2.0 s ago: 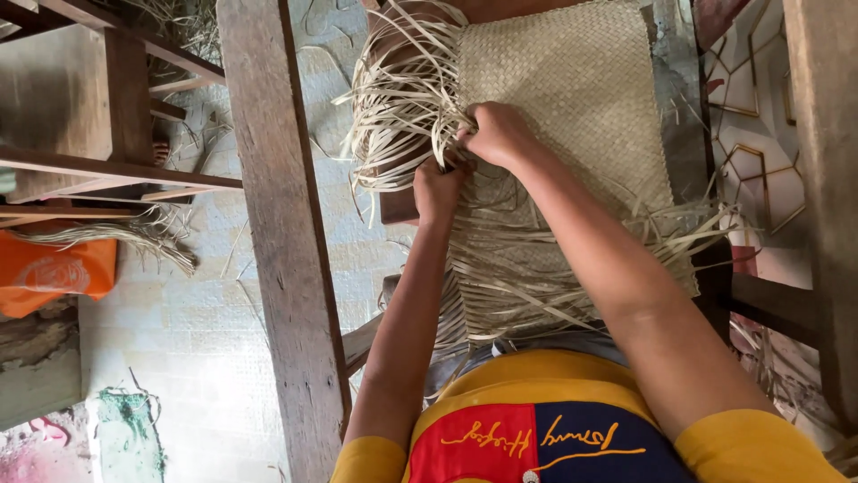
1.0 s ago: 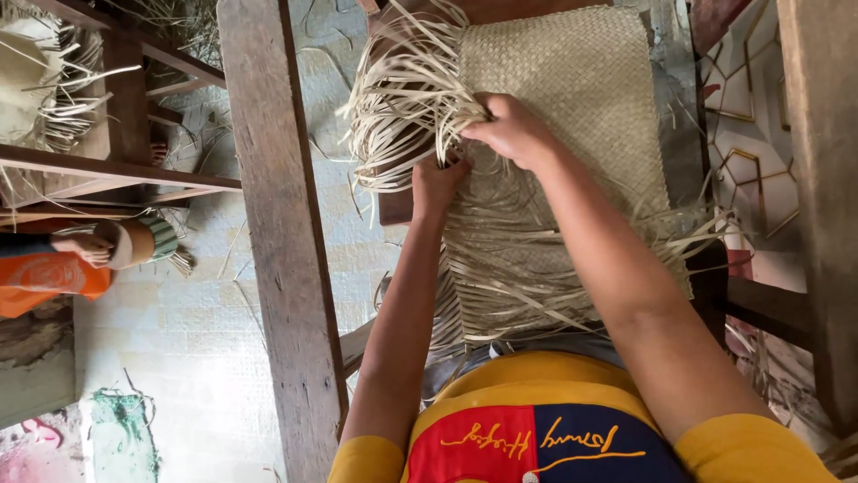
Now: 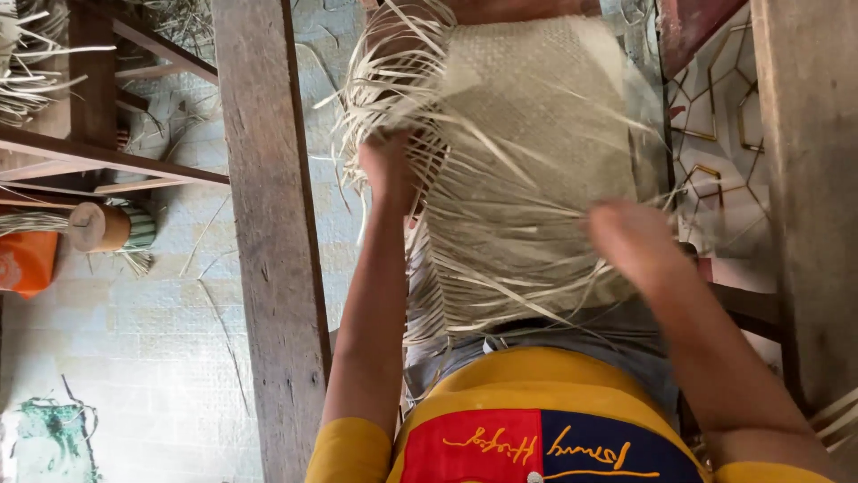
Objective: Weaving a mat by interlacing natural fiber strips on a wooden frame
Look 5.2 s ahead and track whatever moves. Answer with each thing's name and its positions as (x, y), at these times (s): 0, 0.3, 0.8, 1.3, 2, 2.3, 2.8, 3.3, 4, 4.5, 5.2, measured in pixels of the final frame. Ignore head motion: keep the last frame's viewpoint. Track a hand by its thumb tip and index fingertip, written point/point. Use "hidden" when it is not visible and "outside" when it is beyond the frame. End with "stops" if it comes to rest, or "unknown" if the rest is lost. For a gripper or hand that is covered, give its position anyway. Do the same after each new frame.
woven straw mat with loose fiber strips: (530, 174) (523, 175) (528, 181) (525, 172) (524, 183) (517, 177) (513, 176) (517, 178) (509, 185) stops
left hand: (414, 131)/(412, 131) (344, 158)/(337, 162) (419, 210)/(423, 201) (412, 251)/(416, 251) (407, 241)/(408, 225) (409, 230)/(406, 226) (392, 224)/(407, 211) (434, 188)/(441, 169) (320, 193)/(292, 176) (438, 163)/(423, 162) (123, 230)/(126, 207)
right hand: (595, 229)/(582, 237) (651, 247)/(665, 231) (458, 179)/(453, 167) (459, 186)/(453, 177) (459, 181)/(454, 176) (444, 162)/(435, 161) (442, 167)/(439, 164) (426, 157)/(443, 160) (438, 169)/(437, 170) (440, 168)/(442, 167) (442, 175)/(439, 168)

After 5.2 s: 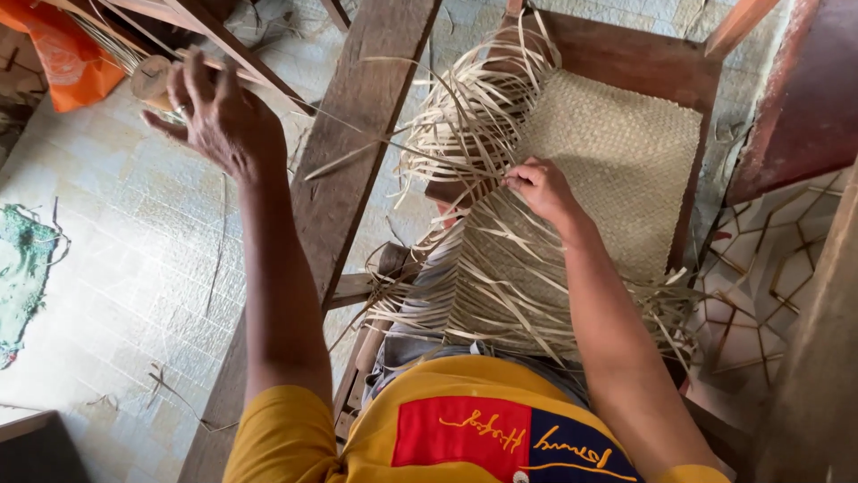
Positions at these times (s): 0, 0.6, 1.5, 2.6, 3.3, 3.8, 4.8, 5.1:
woven straw mat with loose fiber strips: (574, 221) (574, 218) (574, 221) (574, 216) (568, 223) (550, 245) (555, 274) (559, 270)
left hand: (226, 88)/(239, 69) (457, 212)/(460, 206) (463, 217)/(464, 212) (476, 208)/(465, 199) (466, 211)/(475, 219) (461, 358)/(471, 322) (445, 339)/(461, 313) (465, 339)/(469, 331)
right hand: (506, 184)/(507, 176) (504, 190)/(504, 186) (525, 177)/(522, 164) (527, 173)/(537, 171) (498, 321)/(494, 305) (522, 386)/(515, 378) (528, 370)/(523, 358) (522, 381)/(520, 366)

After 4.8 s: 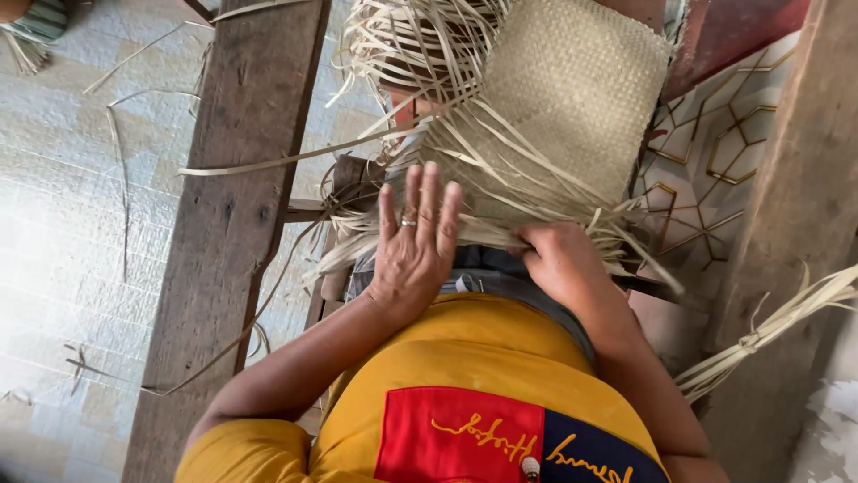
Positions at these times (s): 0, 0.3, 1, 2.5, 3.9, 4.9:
left hand: (436, 224)/(456, 184) (452, 230)/(456, 221) (460, 241)/(478, 194) (460, 203)/(455, 200) (442, 242)/(463, 193) (439, 239)/(461, 193)
right hand: (521, 250)/(513, 241) (516, 262)/(511, 249) (493, 235)/(475, 232) (505, 246)/(508, 208) (538, 214)/(536, 211) (646, 110)/(644, 116)

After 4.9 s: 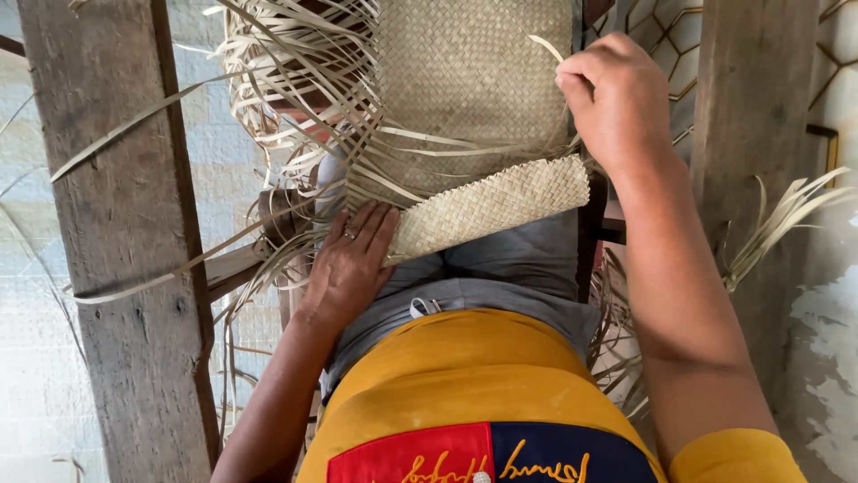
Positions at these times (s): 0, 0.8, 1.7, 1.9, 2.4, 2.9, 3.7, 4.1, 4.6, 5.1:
woven straw mat with loose fiber strips: (469, 114) (470, 100) (468, 83) (477, 88) (465, 50) (468, 56) (469, 48) stops
left hand: (389, 264)/(394, 213) (383, 263)/(395, 222) (387, 196)/(399, 173) (389, 208)/(397, 195) (346, 166)/(352, 153) (357, 161)/(350, 169) (354, 179)/(353, 173) (345, 176)/(345, 174) (357, 173)/(353, 172) (359, 184)/(354, 181)
right hand: (563, 72)/(563, 79) (433, 251)/(410, 211) (407, 187)/(449, 199) (408, 201)/(416, 192) (416, 205)/(424, 184) (420, 203)/(419, 172) (387, 149)/(377, 135) (387, 106)/(374, 96) (407, 76)/(401, 50) (403, 71)/(387, 34)

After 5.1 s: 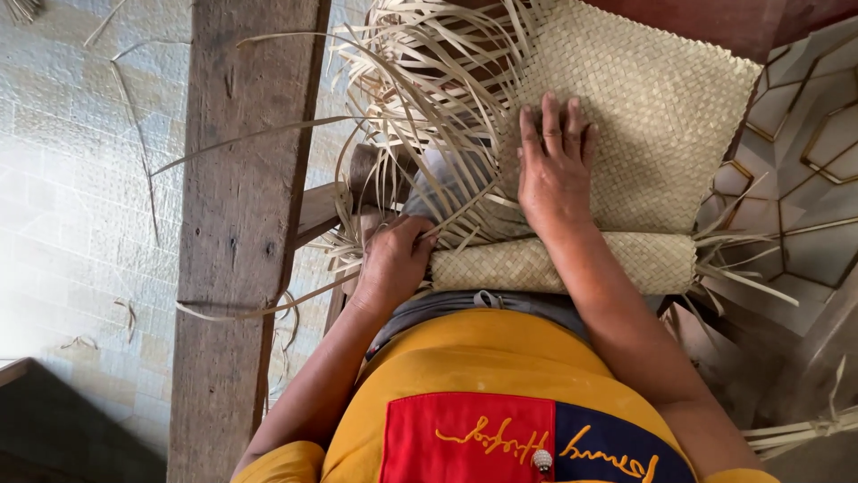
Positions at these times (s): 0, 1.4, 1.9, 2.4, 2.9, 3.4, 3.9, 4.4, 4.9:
left hand: (434, 240)/(431, 231) (437, 242)/(432, 233) (433, 245)/(431, 229) (442, 237)/(442, 232) (439, 233)/(443, 232) (423, 231)/(430, 236) (453, 235)/(450, 233) (456, 235)/(457, 229) (460, 227)/(451, 232)
right hand: (524, 146)/(525, 108) (535, 152)/(546, 105) (542, 145)/(553, 93) (542, 145)/(554, 92) (445, 225)/(445, 223) (466, 249)/(466, 246) (468, 252)/(449, 253) (464, 232)/(476, 244) (461, 231)/(464, 220)

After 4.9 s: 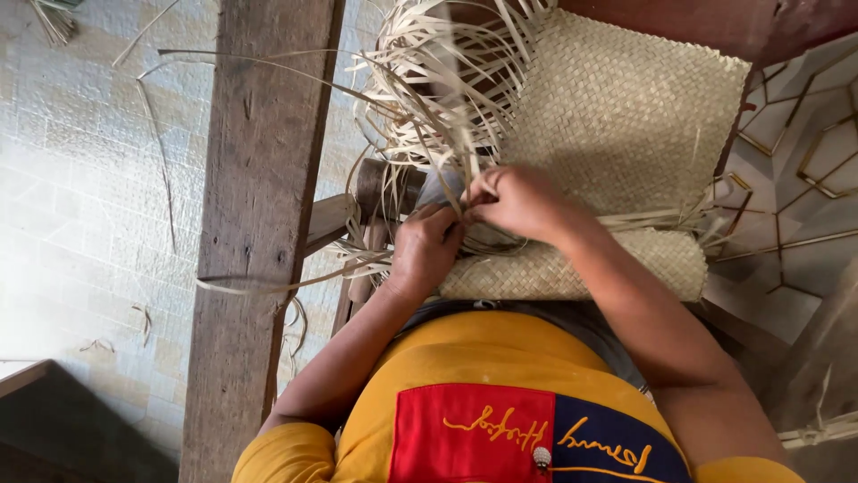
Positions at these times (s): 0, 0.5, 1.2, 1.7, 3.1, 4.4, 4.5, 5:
left hand: (466, 221)/(457, 226) (473, 220)/(463, 228) (463, 219)/(460, 224) (474, 217)/(462, 223) (482, 205)/(469, 216) (480, 203)/(483, 199) (482, 212)/(478, 200) (492, 201)/(473, 206)
right hand: (467, 224)/(470, 214) (478, 251)/(492, 246) (485, 217)/(486, 221) (466, 211)/(474, 201) (493, 189)/(504, 183) (492, 197)/(502, 204) (494, 191)/(500, 200) (484, 174)/(494, 186)

